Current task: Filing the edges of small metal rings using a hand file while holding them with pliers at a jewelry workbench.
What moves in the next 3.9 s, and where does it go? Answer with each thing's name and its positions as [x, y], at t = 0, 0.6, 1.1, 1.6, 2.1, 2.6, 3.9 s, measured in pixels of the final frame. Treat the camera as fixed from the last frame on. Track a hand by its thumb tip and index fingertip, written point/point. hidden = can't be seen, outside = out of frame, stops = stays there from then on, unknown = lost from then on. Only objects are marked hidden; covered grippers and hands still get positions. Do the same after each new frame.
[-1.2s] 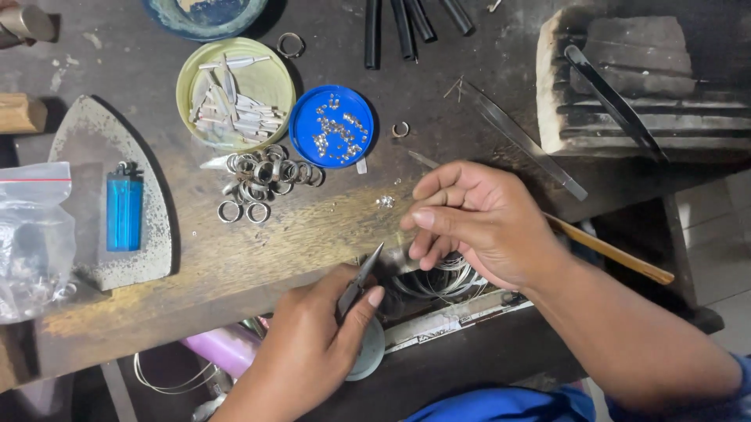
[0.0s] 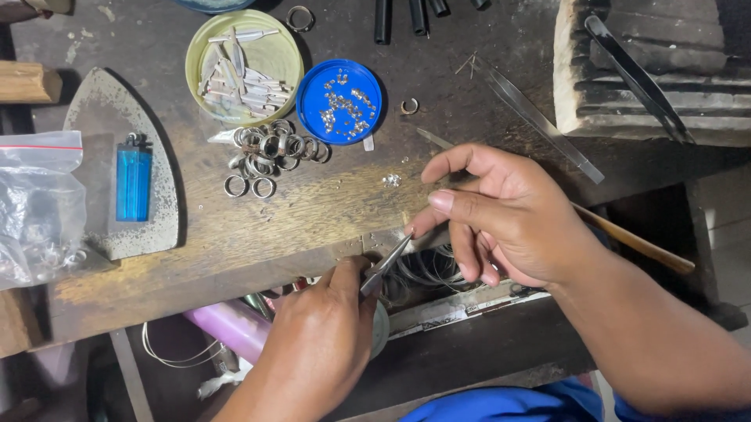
left hand: [367, 302]/[363, 266] [366, 299]/[362, 266] [371, 297]/[363, 265] [368, 298]/[361, 266] [368, 299]/[364, 268] [368, 301]/[352, 290] [394, 286]/[375, 304]
right hand: [438, 203]/[424, 183] [426, 224]/[423, 190] [417, 226]/[420, 194] [417, 229]/[420, 193] [418, 228]/[418, 190] [419, 237]/[419, 191] [418, 235]/[410, 223]

